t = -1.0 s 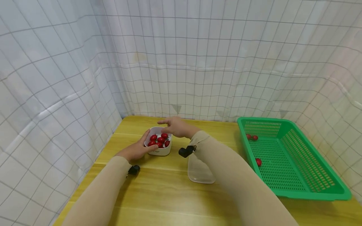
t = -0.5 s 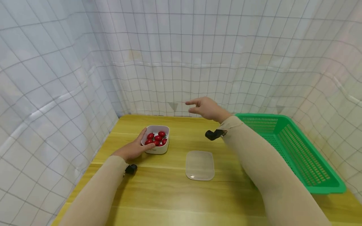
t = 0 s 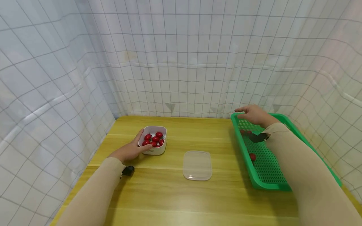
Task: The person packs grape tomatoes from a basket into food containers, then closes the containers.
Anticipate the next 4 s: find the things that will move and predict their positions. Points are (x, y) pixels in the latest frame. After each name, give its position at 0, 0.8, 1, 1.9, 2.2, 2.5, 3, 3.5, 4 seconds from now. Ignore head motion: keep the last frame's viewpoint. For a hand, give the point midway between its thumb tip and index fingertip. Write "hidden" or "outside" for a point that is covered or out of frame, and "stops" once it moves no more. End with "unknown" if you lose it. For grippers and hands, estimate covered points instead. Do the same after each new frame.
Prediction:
right hand: (229, 114) (244, 133) (244, 134) stops

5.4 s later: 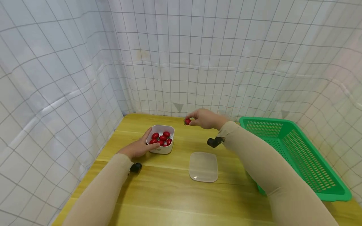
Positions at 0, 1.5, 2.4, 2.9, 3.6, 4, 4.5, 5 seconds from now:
red grape tomato: (187, 122) (162, 139) stops
right hand: (181, 122) (154, 132) (198, 104) (239, 113) (242, 135) stops

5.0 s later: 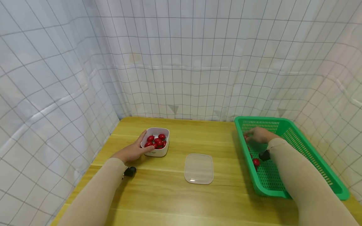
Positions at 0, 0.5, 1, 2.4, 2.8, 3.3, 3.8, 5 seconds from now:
red grape tomato: (247, 139) (246, 138) (246, 138) (247, 133) (250, 119) (213, 111) (174, 124) (151, 139)

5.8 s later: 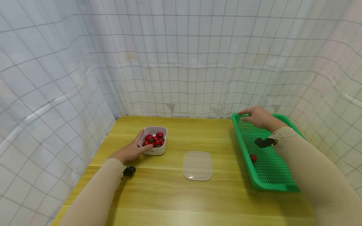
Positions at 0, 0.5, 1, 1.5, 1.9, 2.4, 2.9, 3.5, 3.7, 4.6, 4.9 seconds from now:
red grape tomato: hidden hidden hidden hidden hidden hidden (243, 136) (245, 133) (246, 130) (192, 115) (164, 127)
right hand: (233, 118) (236, 138) (235, 138) (235, 137) (235, 136) (235, 136) (236, 137) (237, 136) (238, 132) (184, 116) (157, 128)

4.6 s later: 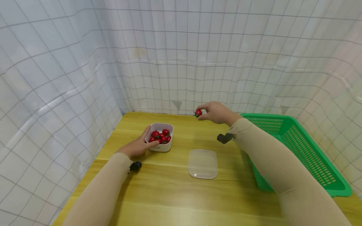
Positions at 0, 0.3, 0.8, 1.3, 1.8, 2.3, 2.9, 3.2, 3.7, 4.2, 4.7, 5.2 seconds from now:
red grape tomato: (199, 113) (171, 124) (166, 139) stops
right hand: (191, 114) (164, 125) (158, 125) (201, 113) (249, 140) (254, 156) (252, 157) (251, 157) (253, 155) stops

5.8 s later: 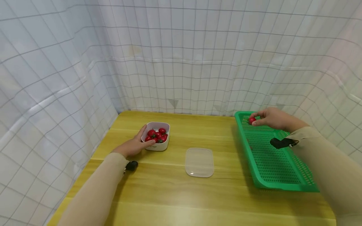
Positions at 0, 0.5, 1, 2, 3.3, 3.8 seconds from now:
red grape tomato: (252, 121) (191, 119) (162, 125) (156, 135) stops
right hand: (243, 123) (184, 122) (155, 127) (227, 114) (239, 140) (240, 140)

